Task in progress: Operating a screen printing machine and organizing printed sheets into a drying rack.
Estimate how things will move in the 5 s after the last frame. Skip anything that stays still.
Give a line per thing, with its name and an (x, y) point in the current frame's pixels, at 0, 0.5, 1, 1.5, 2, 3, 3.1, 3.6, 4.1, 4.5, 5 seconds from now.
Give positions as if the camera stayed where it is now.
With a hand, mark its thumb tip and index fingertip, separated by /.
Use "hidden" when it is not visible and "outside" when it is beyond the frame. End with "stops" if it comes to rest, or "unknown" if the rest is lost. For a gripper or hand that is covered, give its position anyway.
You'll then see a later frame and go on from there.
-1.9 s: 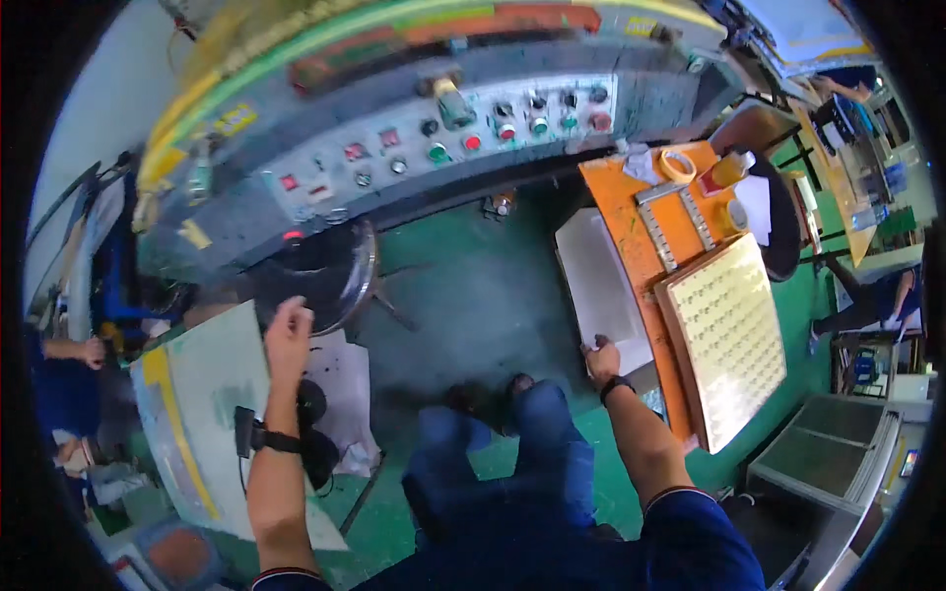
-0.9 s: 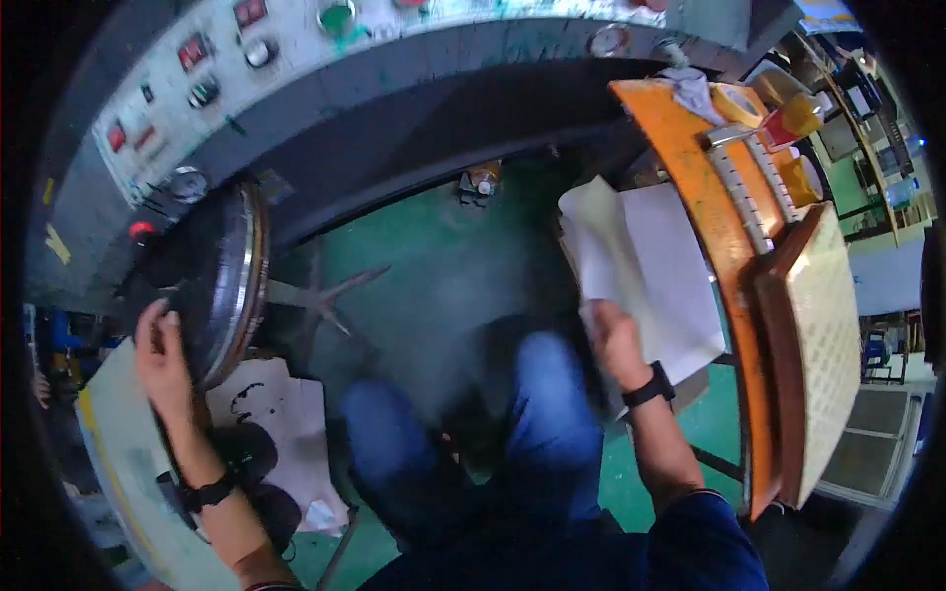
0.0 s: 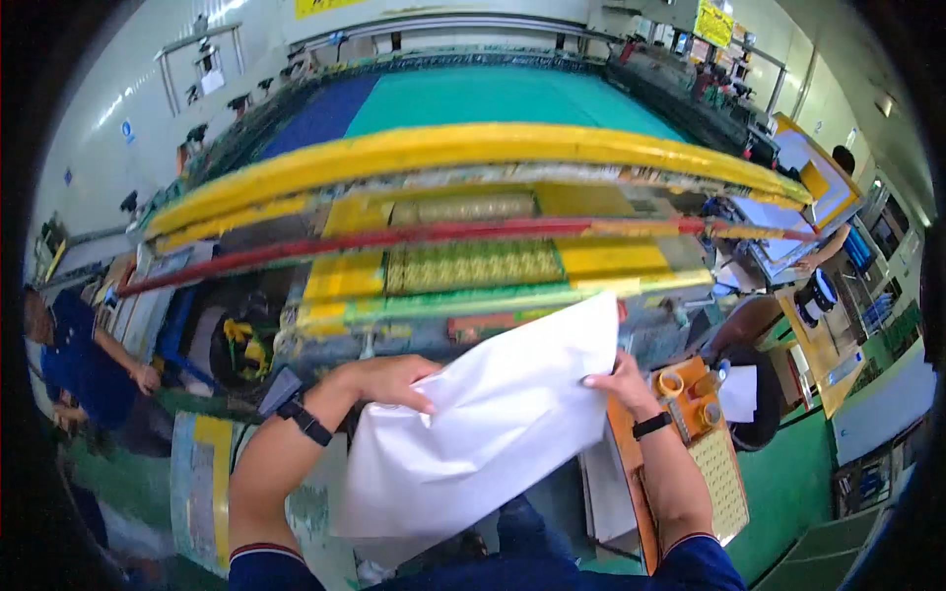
large white paper sheet: (485, 421) (484, 343) (473, 315) (463, 291) (464, 304) (472, 261) stops
left hand: (436, 414)/(451, 394) (369, 335)/(364, 310) (364, 329)/(356, 306) (368, 302)/(362, 285) (376, 317)/(371, 293) (382, 506)/(379, 495) (377, 518)/(375, 509) (408, 552)/(401, 546) (408, 560)/(404, 562) (410, 547)/(401, 539) (418, 544)/(412, 537)
right hand: (586, 382)/(587, 351) (570, 271)/(573, 261) (560, 282)/(570, 266) (543, 279)/(558, 259) (546, 283)/(559, 273) (611, 397)/(616, 398) (621, 383)/(629, 381) (626, 369)/(620, 374) (530, 379)/(529, 393) (527, 368)/(520, 379) (528, 373)/(526, 382)

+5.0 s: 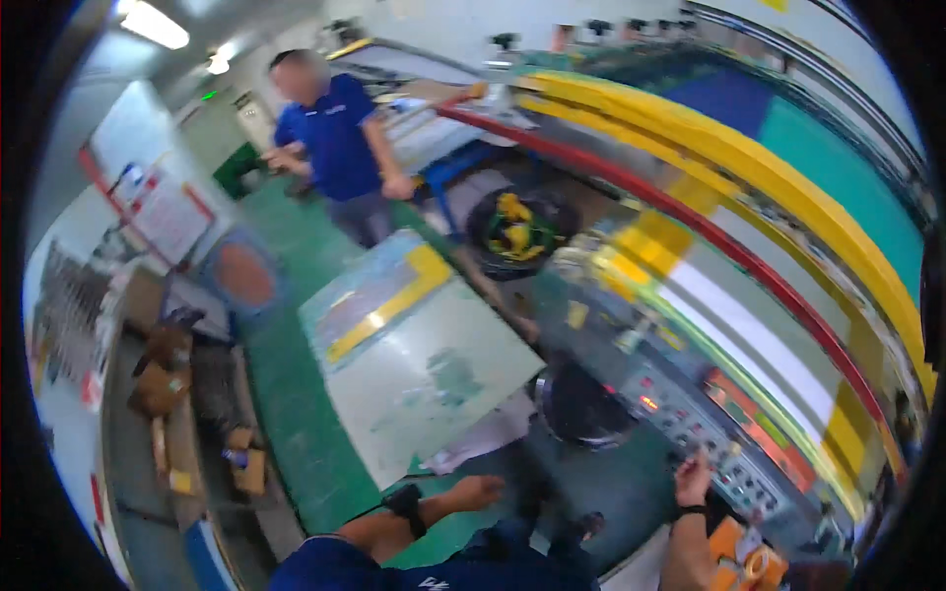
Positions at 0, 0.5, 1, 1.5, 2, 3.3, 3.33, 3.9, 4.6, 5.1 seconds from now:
left hand: (498, 496)/(499, 486) (513, 482)/(516, 476) (564, 478)/(564, 468) (584, 475)/(586, 463) (610, 444)/(600, 441) (465, 482)/(465, 481) (454, 484)/(455, 483) (429, 505)/(433, 502) (425, 501)/(430, 498) (422, 504)/(425, 502)
right hand: (706, 448)/(697, 453) (680, 495)/(671, 503) (681, 529)/(674, 534) (699, 538)/(690, 543) (712, 548)/(704, 553) (669, 481)/(661, 489) (666, 474)/(659, 482) (653, 409)/(649, 420) (649, 402)/(650, 413) (650, 399)/(652, 407)

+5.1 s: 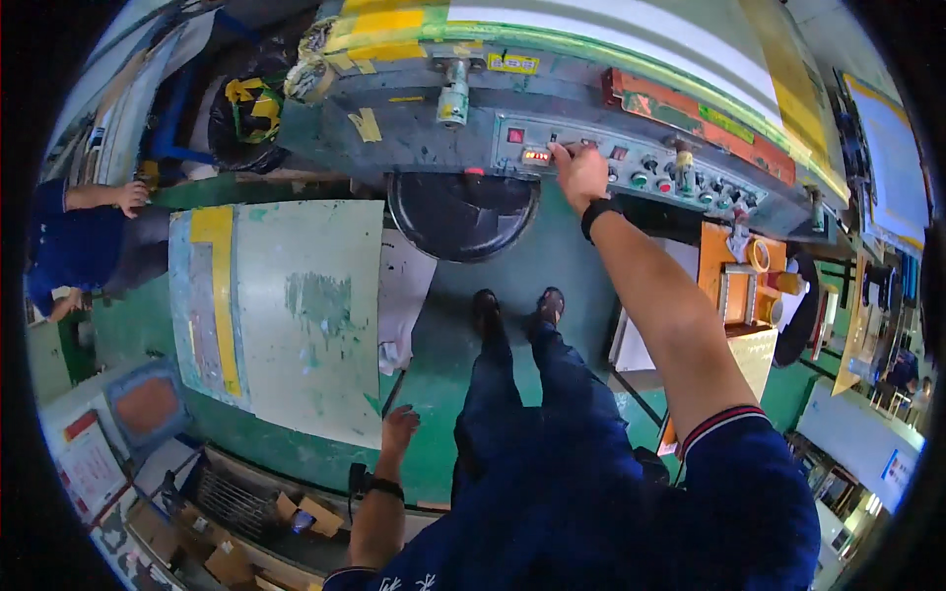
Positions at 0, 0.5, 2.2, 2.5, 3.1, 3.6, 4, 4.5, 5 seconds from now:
left hand: (412, 415)/(413, 408) (410, 416)/(411, 409) (401, 388)/(402, 386) (414, 355)/(414, 355) (440, 362)/(440, 353) (424, 376)/(427, 367) (426, 374)/(425, 368) (433, 365)/(433, 358) (435, 367)/(437, 364)
right hand: (555, 145)/(561, 153) (554, 146)/(560, 157) (623, 201)/(620, 214) (698, 208)/(694, 214) (683, 193)/(681, 201) (676, 186)/(677, 196) (702, 188)/(704, 201) (711, 218)/(704, 223) (726, 214)/(730, 218)

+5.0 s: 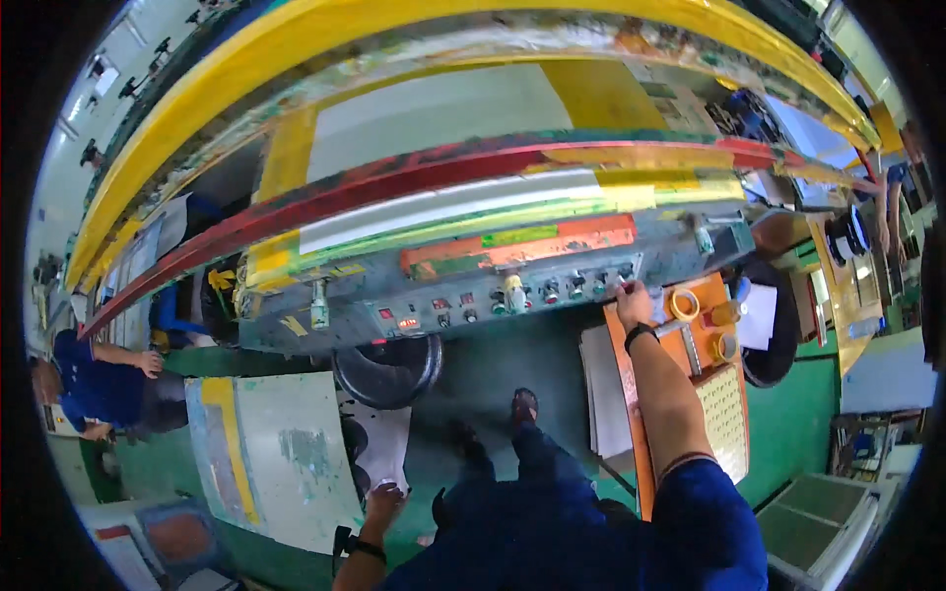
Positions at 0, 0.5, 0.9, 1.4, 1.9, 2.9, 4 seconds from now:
left hand: (400, 493)/(402, 490) (402, 491)/(401, 485) (395, 491)/(397, 488) (395, 494)/(398, 490) (402, 494)/(402, 491) (405, 492)/(406, 486) (438, 504)/(438, 506)
right hand: (616, 286)/(626, 286) (609, 294)/(628, 283) (600, 293)/(624, 280) (599, 292)/(623, 277) (600, 295)/(624, 279) (613, 293)/(632, 277) (615, 546)/(623, 540)

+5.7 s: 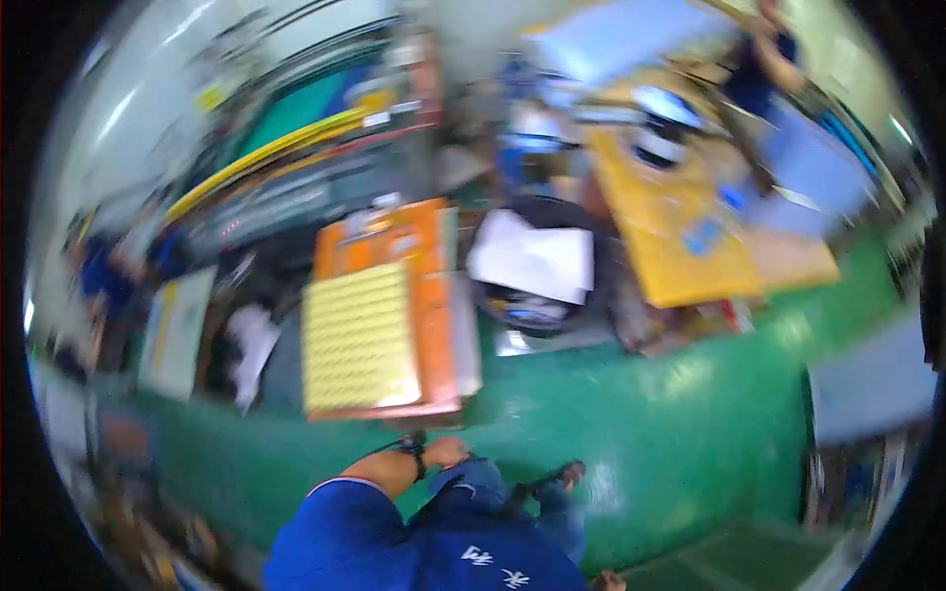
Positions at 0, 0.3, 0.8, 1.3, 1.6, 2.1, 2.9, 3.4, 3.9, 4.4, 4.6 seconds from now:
left hand: (466, 456)/(457, 457) (383, 489)/(384, 493) (300, 534)/(304, 536) (250, 520)/(256, 524) (223, 445)/(224, 446) (197, 401)/(201, 401) (226, 352)/(230, 355) (306, 392)/(317, 391) (540, 448)/(549, 446) (713, 377)/(710, 373) (779, 355)/(775, 354)
right hand: (601, 575)/(604, 577) (647, 479)/(649, 479) (300, 364)/(308, 368) (223, 317)/(228, 323) (219, 269)/(222, 277) (236, 241)/(234, 252) (261, 389)/(265, 403) (332, 523)/(334, 524) outside (772, 486)/(768, 488) (817, 439)/(813, 442)

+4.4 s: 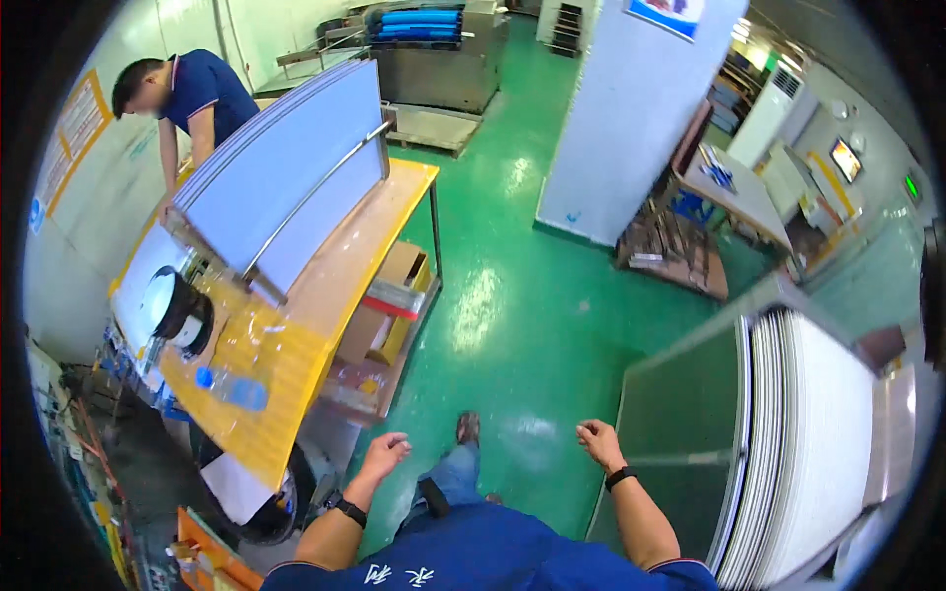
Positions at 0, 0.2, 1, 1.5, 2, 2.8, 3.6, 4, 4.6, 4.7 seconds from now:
slotted metal drying rack: hidden hidden (590, 131) (590, 131) (590, 131) (593, 126) (571, 100) (505, 100) (494, 156) (494, 173)
left hand: (407, 444)/(407, 436) (453, 337)/(453, 334) (450, 119)/(451, 122) (479, 76)/(479, 79) (545, 75)/(546, 78) (590, 103)/(589, 104) (571, 87)/(577, 90) (525, 95)/(529, 104) (510, 155)/(508, 163) (508, 167)/(504, 175)
right hand: (580, 428)/(580, 427) (587, 332)/(588, 332) (506, 108)/(507, 113) (532, 93)/(533, 98) (580, 104)/(579, 108) (591, 117)/(592, 121) (546, 58)/(544, 58) (496, 55)/(492, 52) (499, 83)/(499, 84) (504, 98)/(503, 98)

